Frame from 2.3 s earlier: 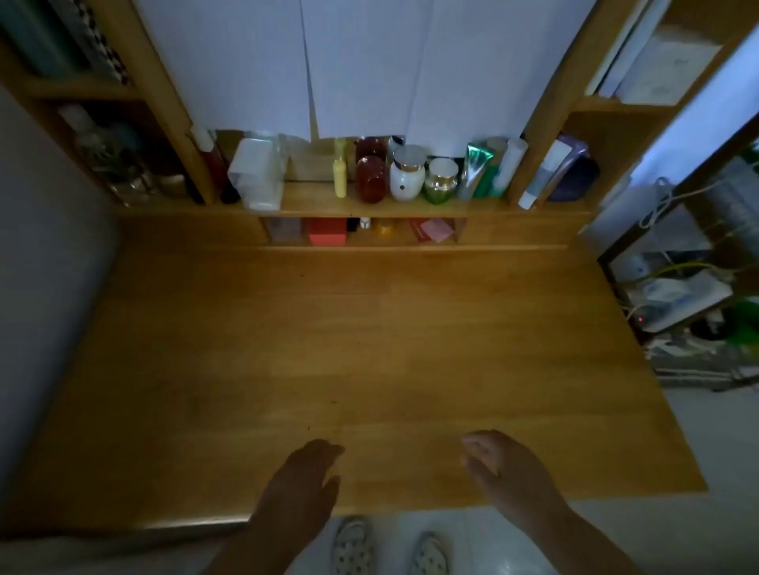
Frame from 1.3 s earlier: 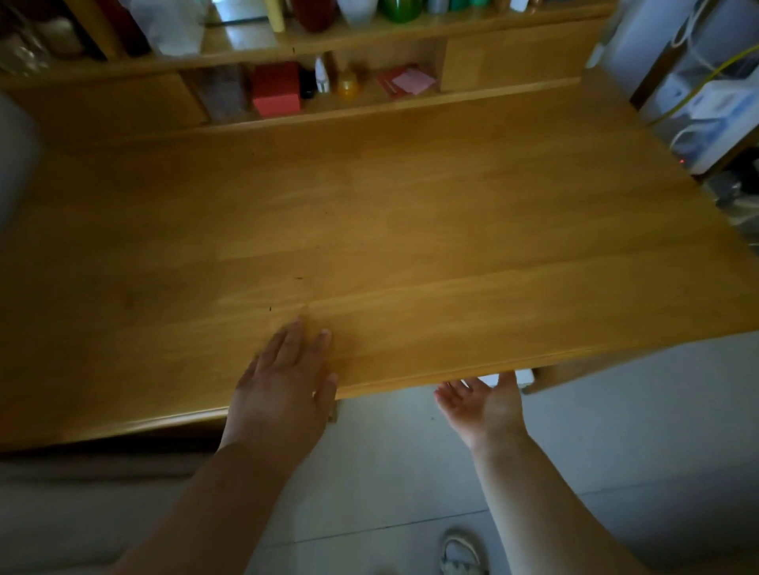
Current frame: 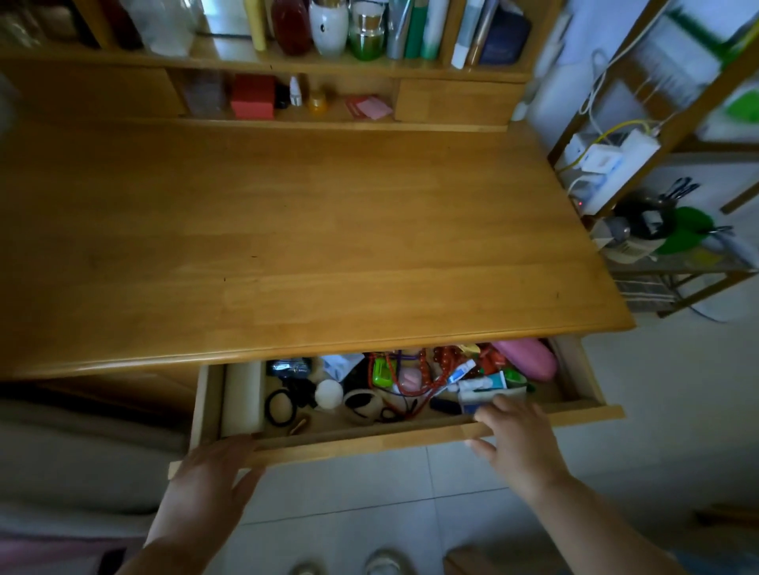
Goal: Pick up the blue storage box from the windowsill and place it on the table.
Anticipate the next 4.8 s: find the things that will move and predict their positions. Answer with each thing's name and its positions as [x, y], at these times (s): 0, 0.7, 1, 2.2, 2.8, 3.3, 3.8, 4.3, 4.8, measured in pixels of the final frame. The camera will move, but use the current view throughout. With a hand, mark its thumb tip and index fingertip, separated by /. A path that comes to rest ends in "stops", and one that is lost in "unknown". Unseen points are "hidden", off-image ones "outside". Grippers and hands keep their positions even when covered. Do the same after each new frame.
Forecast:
wooden drawer: [397, 409] [220, 479] stops
right hand: [462, 436]/[468, 416] outside unknown

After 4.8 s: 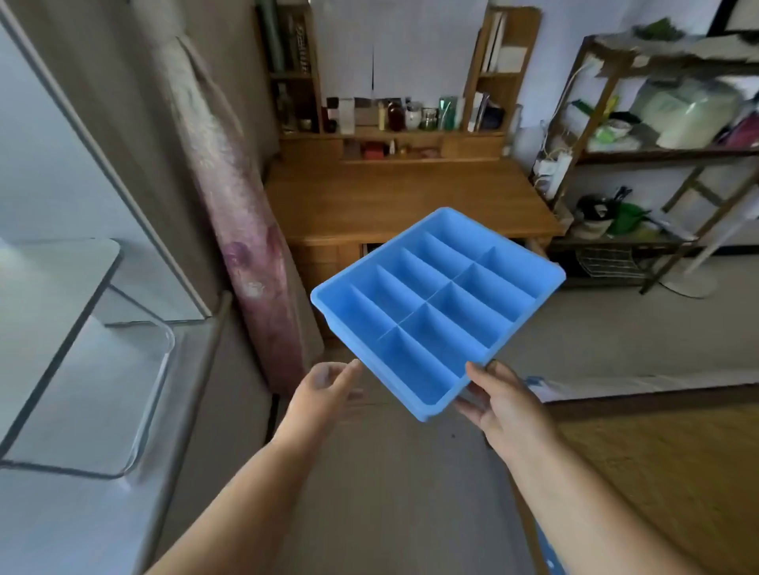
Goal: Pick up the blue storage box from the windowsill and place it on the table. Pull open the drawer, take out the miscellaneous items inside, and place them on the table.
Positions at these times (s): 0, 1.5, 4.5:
blue ten-compartment storage box: [436, 308] [478, 192] [484, 184]
left hand: [357, 360]/[353, 372] [431, 189]/[436, 179] [490, 299]/[486, 301]
right hand: [463, 364]/[460, 357] [539, 184]/[534, 185] [544, 301]/[540, 303]

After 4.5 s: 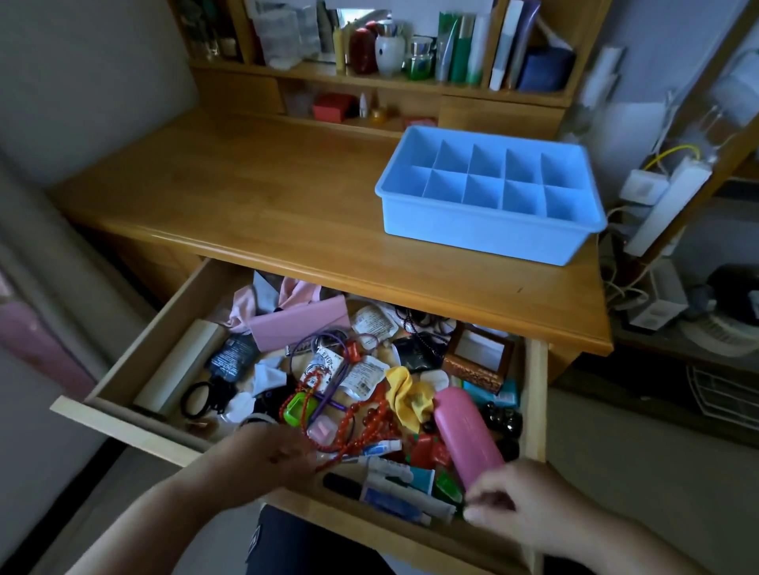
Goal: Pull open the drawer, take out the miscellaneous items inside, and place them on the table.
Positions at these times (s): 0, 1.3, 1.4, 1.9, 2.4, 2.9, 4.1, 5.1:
bunch of yellow, blue and pink cloths: [408, 397] [390, 399] [370, 385] [368, 397] [339, 389] [375, 390] [384, 393] [503, 393]
left hand: [317, 471]/[312, 468] [275, 361]/[272, 372] [313, 367]/[312, 375] [234, 317]/[238, 306] [313, 344]/[315, 357] [259, 304]/[263, 309] [315, 296]/[315, 302] [329, 413]/[326, 366]
right hand: [473, 525]/[472, 512] [408, 392]/[400, 357] [366, 374]/[351, 360] [350, 383]/[351, 376] [315, 372]/[315, 369] [361, 370]/[354, 368] [373, 365]/[371, 360] [508, 389]/[491, 367]

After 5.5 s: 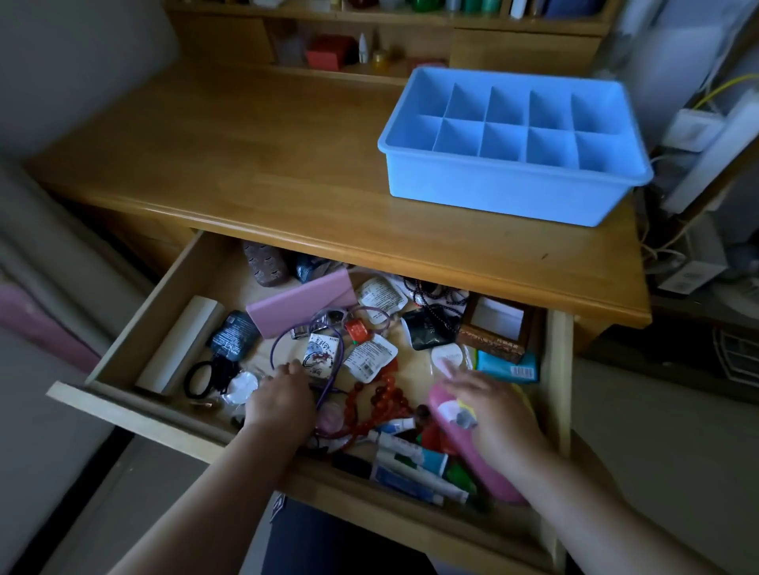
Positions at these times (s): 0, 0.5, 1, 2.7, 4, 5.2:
bunch of yellow, blue and pink cloths: [460, 411] [445, 413] [410, 360] [464, 388] [470, 370] [380, 291]
dark pink rounded glasses case: [477, 445] [466, 463] [455, 455] stops
mauve patterned glasses case: [266, 262] [266, 262] [266, 262] [240, 277] [240, 298] [240, 298]
pale pink glasses case with logo: hidden hidden hidden [347, 268] [310, 274] [310, 270]
left hand: [302, 392]/[294, 365] [231, 387]/[254, 372] [334, 418]/[343, 393] [277, 322]/[281, 307] [324, 301]/[330, 281] [378, 288]/[374, 270]
right hand: [472, 412]/[433, 373] [466, 424]/[432, 404] [413, 365]/[394, 313] [484, 394]/[439, 344] [485, 381]/[459, 348] [373, 263]/[361, 234]

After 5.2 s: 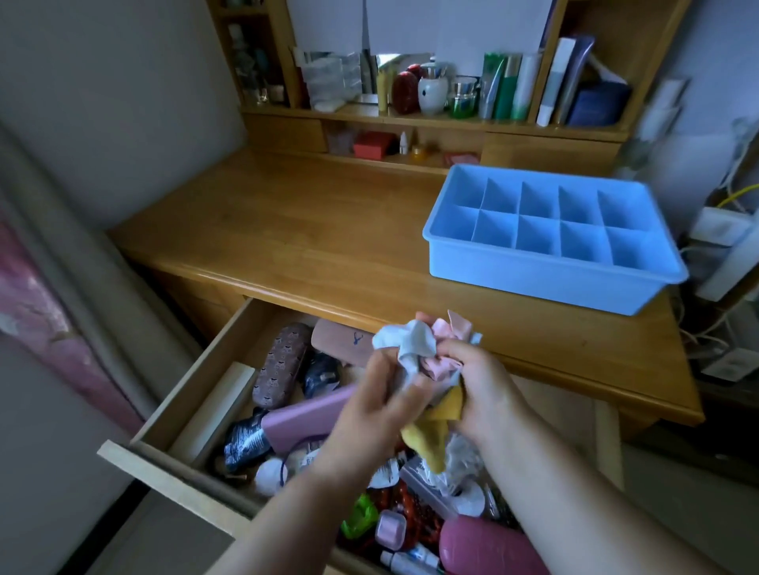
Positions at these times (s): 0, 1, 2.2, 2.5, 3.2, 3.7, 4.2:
bunch of yellow, blue and pink cloths: [427, 373] [395, 264] stops
small brown box with windowed lid: [448, 431] [448, 431] [482, 425] [466, 412] [337, 253] stops
light pink triangular glasses case: [308, 418] [308, 418] [308, 418] [308, 418] [308, 418] [335, 402] [324, 384]
left hand: [430, 375]/[423, 354] [364, 389]/[375, 376] [461, 441]/[465, 434] [402, 369]/[404, 366] [320, 293]/[327, 283] [330, 410]/[331, 378] [311, 419]/[293, 368]
right hand: [420, 345]/[410, 318] [456, 481]/[439, 451] [488, 439]/[451, 415] [496, 457]/[479, 435] [444, 424]/[444, 406] [428, 474]/[419, 456] outside/[469, 504]

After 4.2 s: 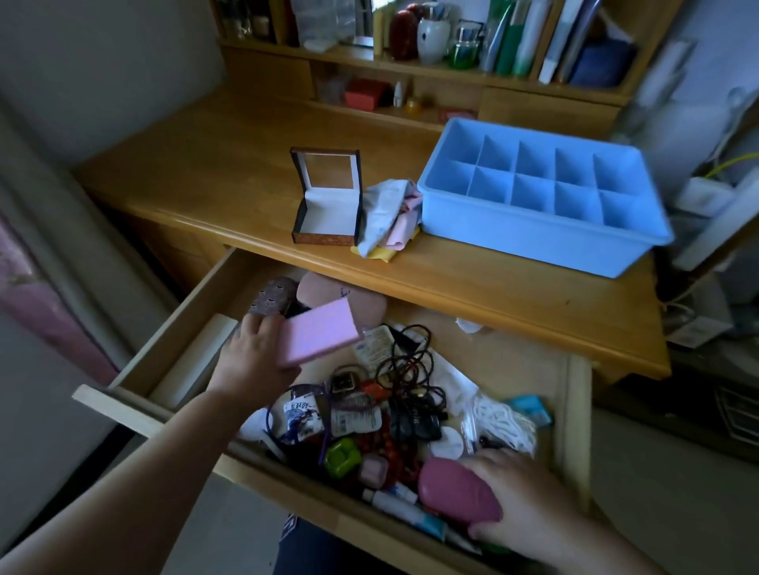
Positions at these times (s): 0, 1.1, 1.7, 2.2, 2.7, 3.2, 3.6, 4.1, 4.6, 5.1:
light pink triangular glasses case: [311, 334] [206, 207] [219, 166] [207, 170] stops
dark pink rounded glasses case: [465, 493] [267, 235] [267, 171] stops
long cream glasses case: [193, 362] [193, 362] [193, 362] [203, 345] [212, 330] [324, 347] [307, 315] [249, 158] [242, 153] [242, 153]
mauve patterned glasses case: [273, 300] [273, 300] [273, 300] [273, 300] [273, 300] [273, 300] [264, 305] [233, 315] [269, 312] [314, 334]
left hand: [296, 370]/[279, 320] [271, 273]/[229, 217] [224, 173]/[198, 157] [200, 378]/[189, 347] [215, 340]/[187, 332] [282, 330]/[282, 320] [274, 321]/[246, 297] [247, 325]/[220, 299] [281, 347]/[272, 309] [289, 332]/[294, 323]
right hand: [462, 525]/[448, 449] [251, 197]/[270, 216] [266, 184]/[274, 160] [295, 392]/[285, 390] [312, 398]/[301, 386] [316, 355]/[319, 344] [313, 308]/[303, 311] [239, 162]/[259, 158] [269, 313]/[262, 327] [322, 304]/[292, 326]

